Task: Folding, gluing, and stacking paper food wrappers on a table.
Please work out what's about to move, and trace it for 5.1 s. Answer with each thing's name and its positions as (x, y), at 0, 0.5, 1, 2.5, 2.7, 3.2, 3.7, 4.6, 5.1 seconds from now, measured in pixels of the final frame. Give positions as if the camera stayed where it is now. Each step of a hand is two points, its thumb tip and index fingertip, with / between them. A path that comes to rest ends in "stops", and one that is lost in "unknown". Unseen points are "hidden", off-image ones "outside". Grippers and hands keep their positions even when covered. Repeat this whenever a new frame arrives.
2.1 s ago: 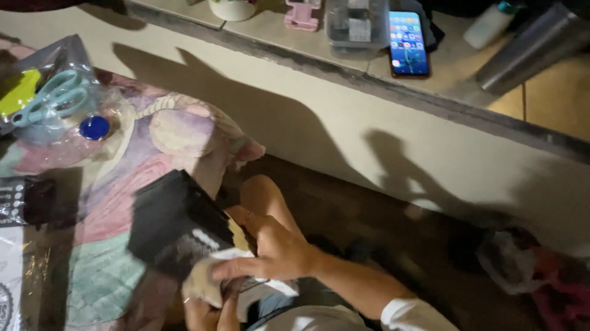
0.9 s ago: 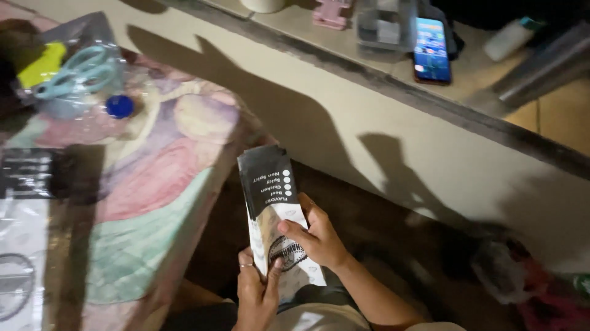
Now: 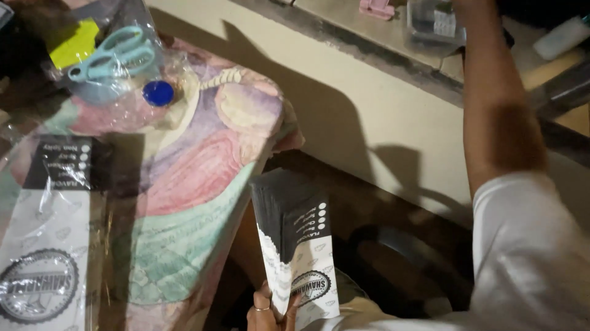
thick stack of black-and-white shawarma wrappers: (295, 250) (301, 258) (284, 272) outside outside outside outside outside (43, 223)
left hand: (298, 296)/(274, 287) (304, 314)/(279, 306) outside/(263, 328) outside outside outside outside outside outside

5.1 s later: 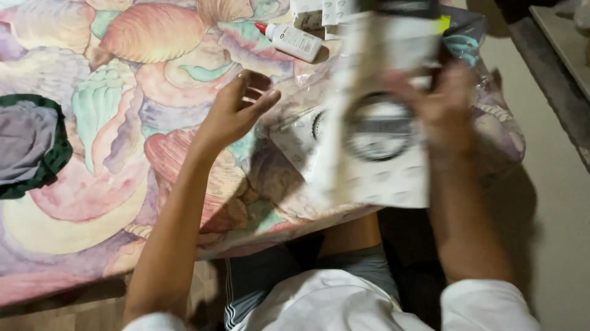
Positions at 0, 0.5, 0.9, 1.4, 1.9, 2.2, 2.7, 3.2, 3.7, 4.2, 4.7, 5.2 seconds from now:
thick stack of black-and-white shawarma wrappers: (383, 101) (481, 123) (442, 95) (371, 179) (411, 145) (402, 148) (366, 132) (372, 140) (369, 158) (359, 163) (347, 147) (328, 138)
clear plastic pack of shawarma wrappers: (309, 133) (352, 121) (347, 129) (237, 166) (233, 156) (234, 155) (232, 154) (227, 156) (226, 162) (223, 162) (225, 163) (234, 160)
left hand: (278, 99)/(268, 88) (315, 99)/(295, 103) (300, 98)/(305, 96) (207, 111)/(221, 101) (330, 101)/(315, 56) (289, 91)/(302, 94) (275, 94)/(288, 77) (283, 97)/(292, 88) (276, 96)/(296, 106) (289, 105)/(312, 98) (330, 110)/(331, 94) (329, 119)/(326, 90)
right hand: (393, 80)/(412, 74) (487, 116)/(495, 94) (446, 87)/(446, 63) (375, 162)/(363, 143) (409, 132)/(393, 106) (396, 135)/(373, 113) (356, 121)/(340, 96) (355, 128)/(333, 108) (361, 157)/(361, 156) (361, 159)/(349, 154) (334, 136)/(318, 132) (329, 124)/(325, 114)

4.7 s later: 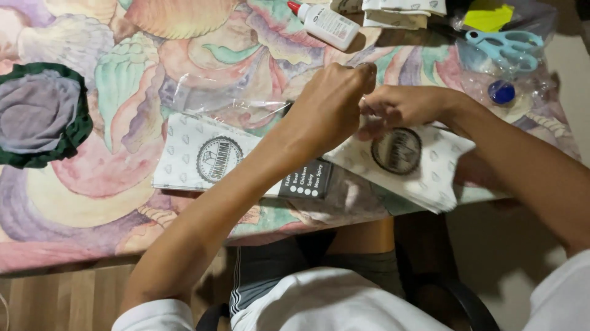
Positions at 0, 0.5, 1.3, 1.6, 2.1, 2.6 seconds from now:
thick stack of black-and-white shawarma wrappers: (373, 149) (354, 137) (351, 147) (351, 137) (347, 124) (311, 109)
clear plastic pack of shawarma wrappers: (242, 154) (251, 151) (249, 152) (252, 149) stops
left hand: (361, 108)/(364, 90) (358, 118)/(359, 85) (335, 154)/(317, 116) (329, 138)/(311, 116) (338, 132)/(325, 96) (351, 126)/(341, 77)
right hand: (361, 137)/(344, 129) (358, 123)/(353, 110) (389, 165)/(395, 128) (402, 157)/(405, 124) (387, 132)/(404, 107) (361, 119)/(372, 104)

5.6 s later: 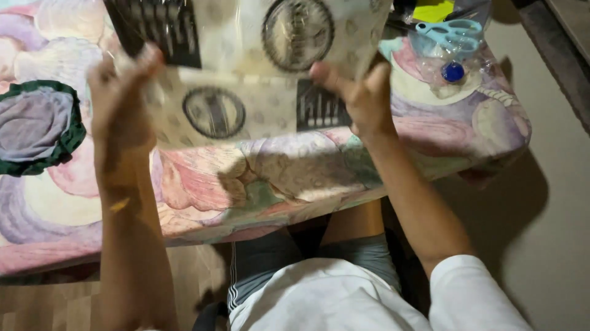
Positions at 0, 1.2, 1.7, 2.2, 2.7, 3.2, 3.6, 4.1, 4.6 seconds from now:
thick stack of black-and-white shawarma wrappers: (254, 32) (256, 88) (258, 91) (260, 90) (269, 83) (257, 80) (266, 97) stops
clear plastic pack of shawarma wrappers: (254, 87) (263, 124) (265, 126) (266, 126) (270, 124) (263, 121) (274, 134) stops
left hand: (157, 60)/(159, 52) (193, 96)/(197, 119) (205, 103)/(201, 115) (194, 101)/(200, 116) (177, 96)/(192, 109) (207, 95)/(197, 100) (214, 117)/(202, 118) (196, 108)/(202, 129) (184, 117)/(201, 129)
right hand: (318, 75)/(334, 41) (281, 144)/(278, 104) (237, 174)/(227, 122) (315, 115)/(326, 107) (331, 101)/(342, 103) (344, 68)/(327, 84) (338, 106)/(346, 95) (335, 97)/(332, 71) (305, 125)/(316, 100)

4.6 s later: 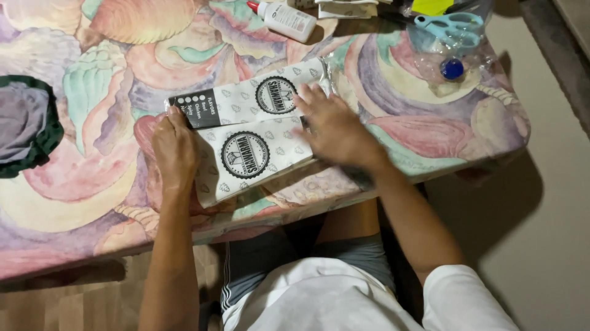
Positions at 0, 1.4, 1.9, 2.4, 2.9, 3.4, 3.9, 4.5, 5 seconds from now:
thick stack of black-and-white shawarma wrappers: (251, 99) outside outside outside stops
clear plastic pack of shawarma wrappers: (260, 133) (154, 43) (123, 26) (120, 20) stops
thin bunch of loose shawarma wrappers: (348, 7) (348, 7) (348, 7) outside outside (236, 81) (219, 116) (220, 133) (218, 139)
white glue bottle with red cap: (287, 20) (287, 20) (287, 20) (287, 20) (287, 20) (287, 20) (287, 20) (282, 18) (296, 44)
left hand: (169, 114)/(187, 127) (44, 38)/(23, 10) (70, 48)/(46, 35) unknown
right hand: (297, 125)/(309, 98) (361, 65)/(351, 72) (371, 52)/(366, 58) outside (336, 21)/(321, 15) (271, 158)/(261, 57) (299, 104)/(293, 105) (280, 42)/(294, 20) (295, 64)/(290, 53)

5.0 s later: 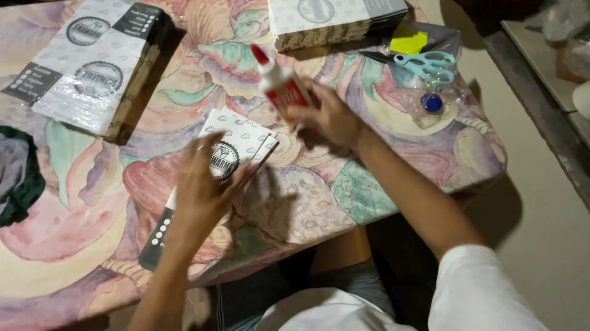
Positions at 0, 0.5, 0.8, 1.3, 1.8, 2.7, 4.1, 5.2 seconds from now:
white glue bottle with red cap: (284, 90) (290, 170) (297, 198) (259, 156) (147, 85) (148, 95) (140, 110) (142, 108)
light blue scissors: (418, 64) (418, 64) (418, 64) (418, 64) (409, 67) (369, 60) (209, 59) (209, 59)
clear plastic bag with yellow label: (424, 57) (424, 57) (424, 57) (424, 57) (424, 57) (424, 57) (423, 64) (243, 34)
left hand: (251, 170)/(221, 135) (305, 171)/(298, 154) (308, 214)/(309, 197) (270, 162)/(264, 148) (149, 72)/(128, 71) (157, 106)/(137, 87) (155, 120)/(113, 101) (154, 125)/(124, 110)
right hand: (285, 110)/(279, 98) (322, 139)/(317, 110) (327, 183)/(322, 178) (347, 110)/(341, 119) (424, 70)/(427, 58) (368, 81)/(378, 61) (446, 67)/(458, 63) (263, 24)/(259, 16)

